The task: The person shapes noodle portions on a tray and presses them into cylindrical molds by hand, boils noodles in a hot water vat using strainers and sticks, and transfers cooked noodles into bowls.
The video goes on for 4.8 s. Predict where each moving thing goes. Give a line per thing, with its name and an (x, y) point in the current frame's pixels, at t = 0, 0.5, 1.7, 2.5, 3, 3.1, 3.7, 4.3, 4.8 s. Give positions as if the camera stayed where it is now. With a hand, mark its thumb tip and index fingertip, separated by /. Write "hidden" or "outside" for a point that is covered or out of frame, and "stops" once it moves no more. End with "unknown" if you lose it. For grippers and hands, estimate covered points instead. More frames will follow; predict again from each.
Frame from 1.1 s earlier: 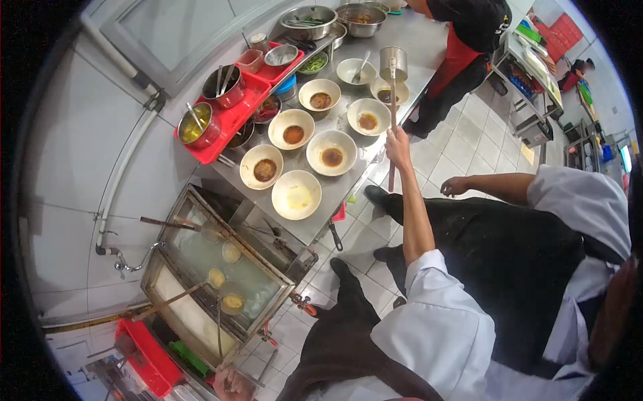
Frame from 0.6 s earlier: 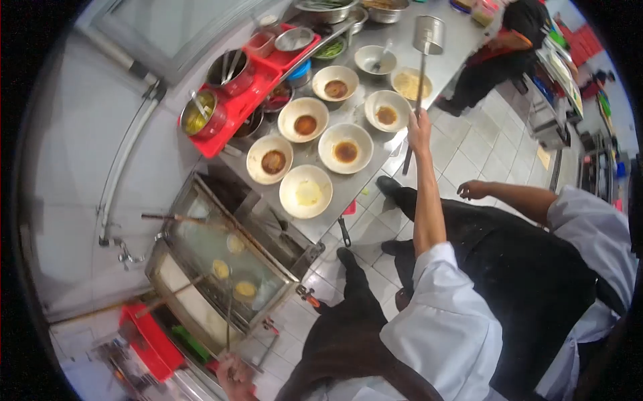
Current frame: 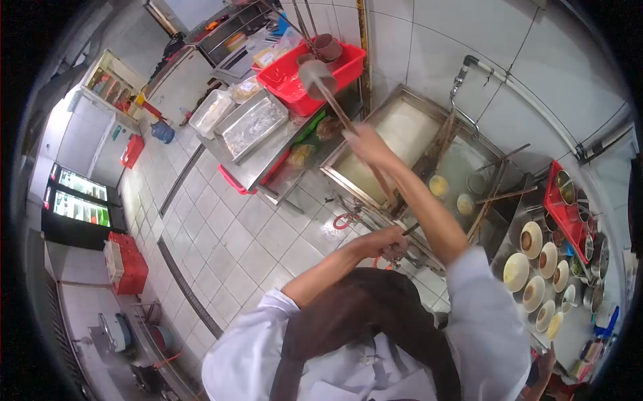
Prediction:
long-handled metal noodle strainer: (318, 79) (293, 79) stops
long-handled metal noodle strainer: (453, 220) (434, 208) (490, 221) (485, 222) (499, 215) (494, 212) (490, 210) (490, 215) (491, 222)
long-handled metal noodle strainer: (439, 185) (439, 185) (446, 196) (450, 190) (451, 180) (454, 185) (454, 179) (452, 188) (454, 189)
left hand: (403, 250)/(402, 244) (412, 267)/(416, 267) (453, 198)/(455, 202) (456, 199)/(459, 198) (456, 189)/(457, 190) (461, 204)/(461, 203) (455, 207)/(455, 203) (445, 209)/(445, 208) (444, 218)/(446, 215)
right hand: (345, 134)/(349, 140) (424, 227)/(416, 228) (482, 243)/(483, 252) (478, 237)/(478, 247) (493, 238)/(493, 251) (482, 230)/(484, 240) (479, 237)/(481, 243) (474, 239)/(475, 246) (469, 242)/(467, 248)

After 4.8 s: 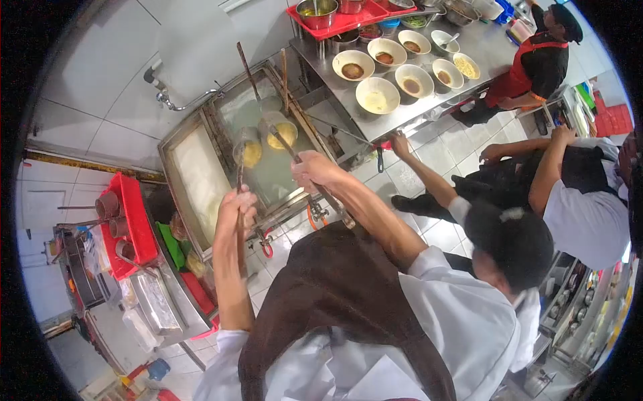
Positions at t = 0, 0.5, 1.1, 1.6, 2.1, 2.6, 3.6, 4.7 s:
long-handled metal noodle strainer: (278, 131) (287, 145) (358, 99) (399, 40) (427, 24) (435, 26) (432, 24) (425, 23)
long-handled metal noodle strainer: (247, 149) (252, 155) (274, 153) (345, 66) (386, 29) (381, 33) (375, 37) (371, 39)
left hand: (248, 193)/(247, 189) (245, 199)/(252, 200) (222, 232)/(231, 234) (300, 145)/(304, 149) (358, 90)/(352, 88) (350, 93)/(346, 90) (340, 101)/(336, 98) (332, 95)/(328, 96)
right hand: (291, 165)/(296, 171) (307, 187)/(313, 189) (370, 163)/(367, 168) (394, 84)/(392, 91) (419, 53)/(419, 58) (426, 50)/(427, 56) (424, 48)/(421, 52) (406, 52)/(407, 55)

